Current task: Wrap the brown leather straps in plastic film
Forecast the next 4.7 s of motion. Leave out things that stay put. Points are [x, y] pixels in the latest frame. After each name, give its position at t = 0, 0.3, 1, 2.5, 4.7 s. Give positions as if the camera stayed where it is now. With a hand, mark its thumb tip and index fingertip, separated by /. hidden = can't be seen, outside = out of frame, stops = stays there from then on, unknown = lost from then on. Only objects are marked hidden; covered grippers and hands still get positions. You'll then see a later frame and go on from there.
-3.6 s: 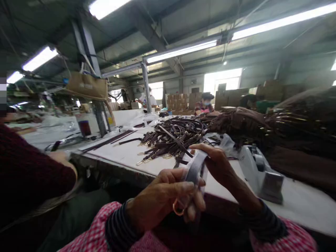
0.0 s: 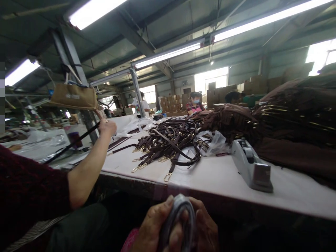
coiled brown strap in plastic film: [178, 220] [187, 193] [189, 203] [197, 170] [166, 167]
left hand: [176, 198]/[188, 221] [182, 176]/[196, 180] [205, 228]/[192, 216] [201, 184]/[202, 179] [162, 163]/[164, 162]

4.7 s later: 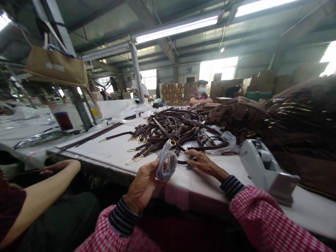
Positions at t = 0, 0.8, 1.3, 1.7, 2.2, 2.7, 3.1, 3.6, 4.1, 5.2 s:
coiled brown strap in plastic film: [167, 165] [163, 153] [160, 154] [161, 154] [161, 155] [160, 154] [160, 154] [167, 154] [200, 169] [223, 176]
white paper strip: hidden hidden hidden hidden hidden hidden [213, 140] [201, 145] [211, 180] [219, 171]
left hand: [162, 160]/[165, 159] [163, 154]/[162, 157] [162, 155]/[161, 157] [163, 156]/[161, 157] [163, 157]/[161, 158] [163, 156]/[161, 158] [163, 155]/[160, 158] [165, 152]/[166, 153] [198, 163]/[201, 165] [224, 181]/[223, 184]
right hand: [189, 161]/[184, 154] [236, 238]/[237, 246] [211, 153]/[212, 158] [208, 137]/[208, 136] [211, 138]/[212, 138] [210, 139]/[212, 136] [209, 139]/[212, 138] [207, 152]/[212, 163] [218, 194]/[226, 207] [235, 192]/[227, 192]

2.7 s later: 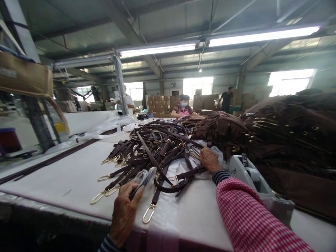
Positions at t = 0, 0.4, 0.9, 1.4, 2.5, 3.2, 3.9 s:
coiled brown strap in plastic film: [141, 183] [140, 183] [148, 188] [191, 208] [217, 208] [208, 206] [206, 206]
white paper strip: hidden [200, 156] [189, 168] [206, 223] [212, 201] [212, 209] [211, 209]
left hand: [144, 186]/[142, 188] [144, 185]/[141, 187] [145, 186]/[148, 185] [187, 201]/[191, 201] [220, 215]/[218, 220] [214, 221]/[211, 205] [215, 223]/[213, 210]
right hand: [198, 155]/[200, 151] [197, 156]/[200, 154] [197, 177]/[203, 190] [217, 249]/outside [234, 231]/[225, 234] [222, 216]/[219, 222] [216, 217]/[216, 221]

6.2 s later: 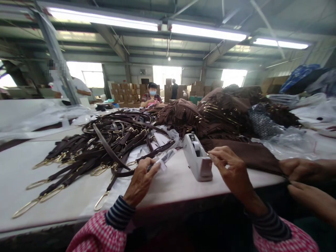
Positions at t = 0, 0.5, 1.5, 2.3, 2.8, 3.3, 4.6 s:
coiled brown strap in plastic film: [158, 165] [168, 162] hidden [155, 156] [156, 156] [157, 161] [157, 162]
white paper strip: [162, 166] [170, 166] hidden [158, 156] stops
left hand: [160, 163]/[159, 169] [168, 164]/[166, 167] unknown
right hand: [209, 157]/[206, 157] [205, 154]/[205, 159] [206, 161]/[211, 172] [157, 155]/[163, 166] [157, 156]/[163, 167] [156, 153]/[161, 163] [163, 154]/[166, 159]

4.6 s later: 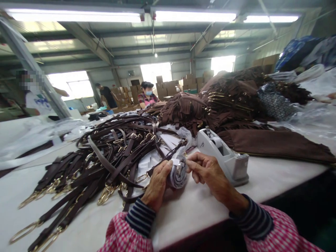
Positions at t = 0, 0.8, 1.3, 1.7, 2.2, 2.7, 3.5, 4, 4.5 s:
coiled brown strap in plastic film: [178, 173] [177, 171] [177, 169] [175, 168] [176, 167] [174, 163] [177, 165] [172, 183] [122, 69]
white paper strip: [176, 162] [176, 163] [175, 162] [174, 161] [175, 162] [173, 159] [176, 162] [167, 175] hidden
left hand: [175, 161]/[175, 170] [174, 161]/[172, 175] [177, 161]/[176, 172] [174, 161]/[171, 170] [176, 162]/[172, 173] [174, 163]/[170, 167] [182, 177]/[175, 168] [174, 186]/[167, 182] [119, 98]/[110, 97]
right hand: [184, 161]/[187, 166] [177, 168]/[181, 175] [176, 169]/[176, 171] [168, 165]/[174, 169] [183, 167]/[182, 174] [178, 161]/[182, 171] [171, 161]/[176, 172] [184, 153]/[176, 174] [176, 159]/[171, 174]

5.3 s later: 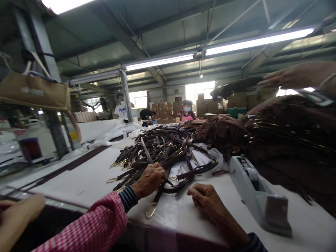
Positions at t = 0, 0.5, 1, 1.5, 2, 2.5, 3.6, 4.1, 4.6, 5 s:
brown leather strap with gold clasps: [171, 186] [174, 233] [179, 180] [187, 189] [188, 201] [193, 221] stops
translucent plastic film sleeve: hidden hidden hidden [169, 229] [169, 229] [166, 237] outside outside outside outside
left hand: [162, 179]/[164, 182] [169, 214]/[169, 223] [159, 167]/[161, 169] [162, 219]/[162, 213] [162, 232]/[163, 219] [156, 219]/[156, 225] outside outside outside outside
right hand: [188, 188]/[191, 200] [184, 216]/[180, 212] [193, 181]/[201, 182] [187, 199]/[190, 191] [190, 196]/[192, 190] [184, 229]/[182, 235] outside outside outside outside

